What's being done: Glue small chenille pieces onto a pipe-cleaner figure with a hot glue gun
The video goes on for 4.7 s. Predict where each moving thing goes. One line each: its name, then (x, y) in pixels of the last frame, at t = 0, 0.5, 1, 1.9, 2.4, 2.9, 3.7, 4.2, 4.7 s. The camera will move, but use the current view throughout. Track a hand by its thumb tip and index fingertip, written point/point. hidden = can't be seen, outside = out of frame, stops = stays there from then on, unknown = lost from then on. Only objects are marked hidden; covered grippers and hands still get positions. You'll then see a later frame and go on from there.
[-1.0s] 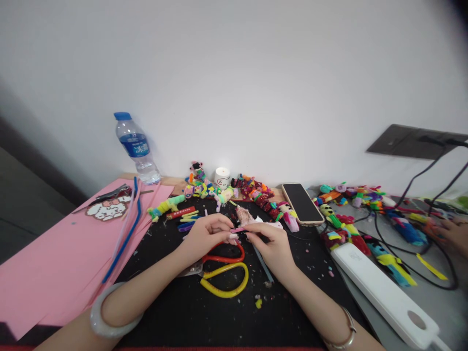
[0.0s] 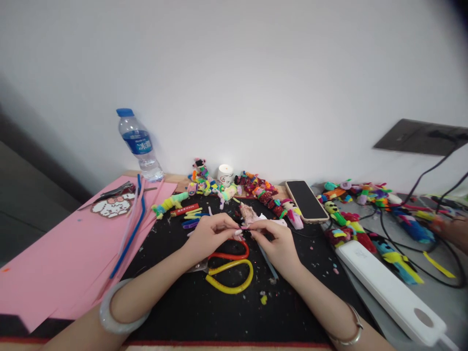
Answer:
pink hot glue gun: (252, 217) (252, 217) (252, 217) (252, 217) (253, 223) (253, 225) (265, 222) (265, 224) (259, 231)
small pink pipe-cleaner figure: (244, 228) (245, 229) (245, 229) (242, 229) (236, 215) (230, 206) (222, 211) (228, 211) (233, 215)
left hand: (240, 232)/(237, 232) (239, 229)/(237, 230) (240, 230)/(238, 230) (240, 232)/(239, 229) (234, 218)/(232, 215) (226, 208)/(225, 206) (221, 202)/(216, 207) (225, 208)/(225, 206) (228, 211)/(226, 210)
right hand: (252, 230)/(248, 230) (250, 233)/(249, 222) (250, 234)/(244, 226) (250, 234)/(246, 230) (271, 227)/(259, 212) (269, 233)/(256, 216) (258, 223)/(261, 220) (258, 225)/(259, 223) (250, 235)/(254, 234)

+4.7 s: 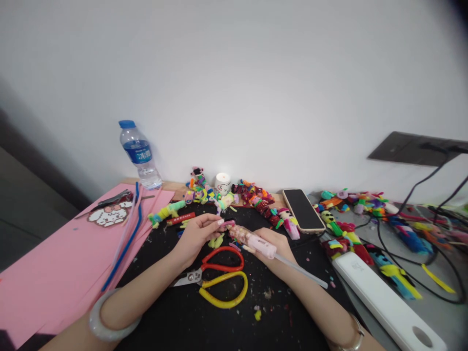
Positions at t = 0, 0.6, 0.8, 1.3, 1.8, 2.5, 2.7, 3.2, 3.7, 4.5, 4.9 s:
pink hot glue gun: (254, 242) (253, 241) (253, 241) (256, 239) (257, 237) (258, 237) (259, 237) (262, 231) (251, 231) (246, 224) (246, 224)
small pink pipe-cleaner figure: (228, 225) (229, 225) (229, 225) (229, 224) (228, 223) (226, 222) (226, 222) (226, 219) stops
right hand: (245, 246)/(249, 244) (245, 246)/(251, 246) (248, 244)/(254, 247) (248, 244)/(256, 247) (248, 241)/(258, 246) (249, 239)/(257, 244) (249, 238)/(259, 244) (255, 233)/(258, 234) (266, 242)/(258, 222) (244, 248)/(236, 247) (249, 237)/(243, 240)

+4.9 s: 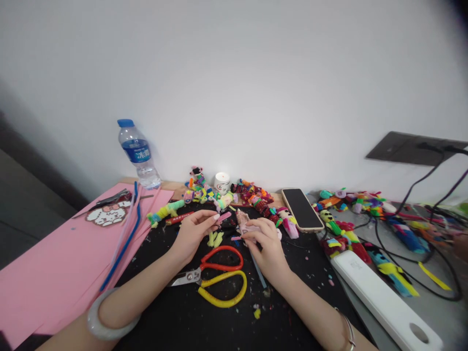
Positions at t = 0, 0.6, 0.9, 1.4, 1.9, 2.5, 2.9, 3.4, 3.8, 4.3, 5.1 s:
small pink pipe-cleaner figure: (224, 216) (225, 217) (223, 214) (223, 216) (226, 219) (232, 229) (233, 230) (234, 233) (235, 234) (231, 228) (229, 226)
yellow-green chenille piece: (219, 239) (219, 239) (216, 238) (220, 233) (231, 232) (232, 240) (232, 241) (233, 243) (234, 242) (233, 240) (233, 236)
left hand: (219, 217)/(219, 214) (220, 217)/(219, 215) (218, 216)/(217, 213) (218, 216)/(217, 214) (222, 218)/(220, 217) (227, 226)/(225, 224) (230, 228)/(227, 227) (230, 232)/(227, 227) (230, 232)/(228, 228) (227, 227)/(225, 225) (225, 225)/(224, 221)
right hand: (248, 236)/(242, 239) (239, 242)/(231, 240) (224, 243)/(217, 240) (233, 234)/(226, 234) (247, 232)/(239, 233) (240, 240)/(235, 242) (241, 240)/(237, 243) (240, 241)/(237, 246) (242, 241)/(238, 246) (239, 242)/(237, 247) (246, 237)/(240, 235)

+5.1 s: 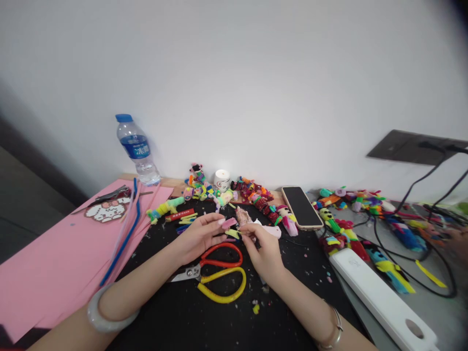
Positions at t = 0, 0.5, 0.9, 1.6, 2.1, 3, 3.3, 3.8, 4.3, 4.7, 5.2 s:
small pink pipe-cleaner figure: (229, 223) (230, 231) (230, 235) (231, 238) (233, 241) (233, 239) (232, 229) (232, 229) (233, 231) (231, 234) (230, 235)
yellow-green chenille piece: (233, 233) (231, 241) (233, 243) (233, 246) (234, 252) (231, 252) hidden hidden hidden hidden hidden
black chenille piece: hidden hidden (236, 243) (236, 247) (240, 239) (247, 226) (248, 227) (239, 231) stops
left hand: (225, 222)/(224, 218) (226, 227)/(223, 225) (228, 229)/(224, 228) (228, 231)/(224, 230) (231, 235)/(228, 234) (231, 234)/(228, 233) (229, 225)/(226, 224) (229, 227)/(228, 227) (230, 228)/(229, 229) stops
right hand: (245, 234)/(239, 233) (239, 242)/(229, 237) (239, 244)/(233, 248) (237, 243)/(234, 251) (238, 243)/(235, 254) (249, 228)/(244, 231) (251, 227)/(246, 223) (245, 231)/(242, 231) (243, 231)/(241, 234) (243, 232)/(243, 234) (244, 232)/(245, 231)

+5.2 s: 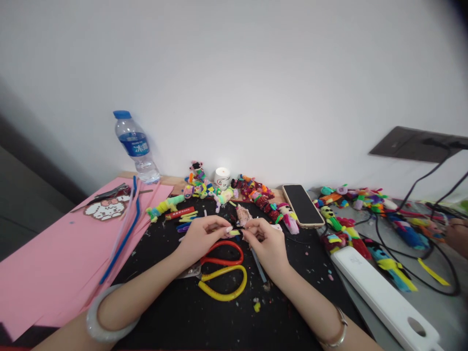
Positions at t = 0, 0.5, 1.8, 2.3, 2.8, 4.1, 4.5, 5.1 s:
pink hot glue gun: (246, 218) (246, 218) (246, 218) (246, 218) (248, 225) (256, 221) stops
small pink pipe-cleaner figure: (230, 233) (232, 235) (237, 230) (236, 229) (230, 219) (225, 213) stops
left hand: (232, 229)/(231, 229) (233, 230)/(231, 229) (235, 234)/(233, 224) (234, 231)/(233, 223) (231, 225)/(227, 219) (222, 215)/(222, 212) (227, 222)/(225, 213) (224, 220)/(224, 214)
right hand: (245, 230)/(245, 229) (246, 231)/(240, 229) (243, 232)/(239, 224) (247, 234)/(239, 227) (257, 228)/(249, 211) (249, 229)/(250, 227) stops

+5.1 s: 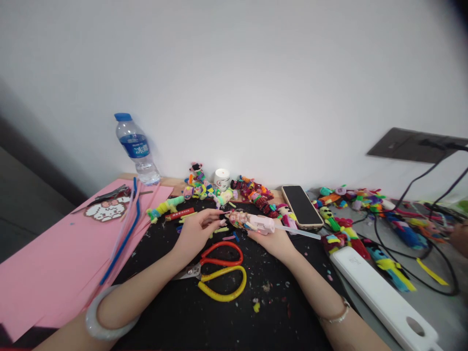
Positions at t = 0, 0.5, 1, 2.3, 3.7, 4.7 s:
pink hot glue gun: (254, 223) (253, 224) (253, 224) (256, 221) (242, 222) (242, 222)
right hand: (247, 231)/(247, 229) (248, 233)/(255, 234) (248, 233)/(257, 234) (249, 228)/(251, 227) (237, 241)/(234, 231) (259, 220)/(248, 215)

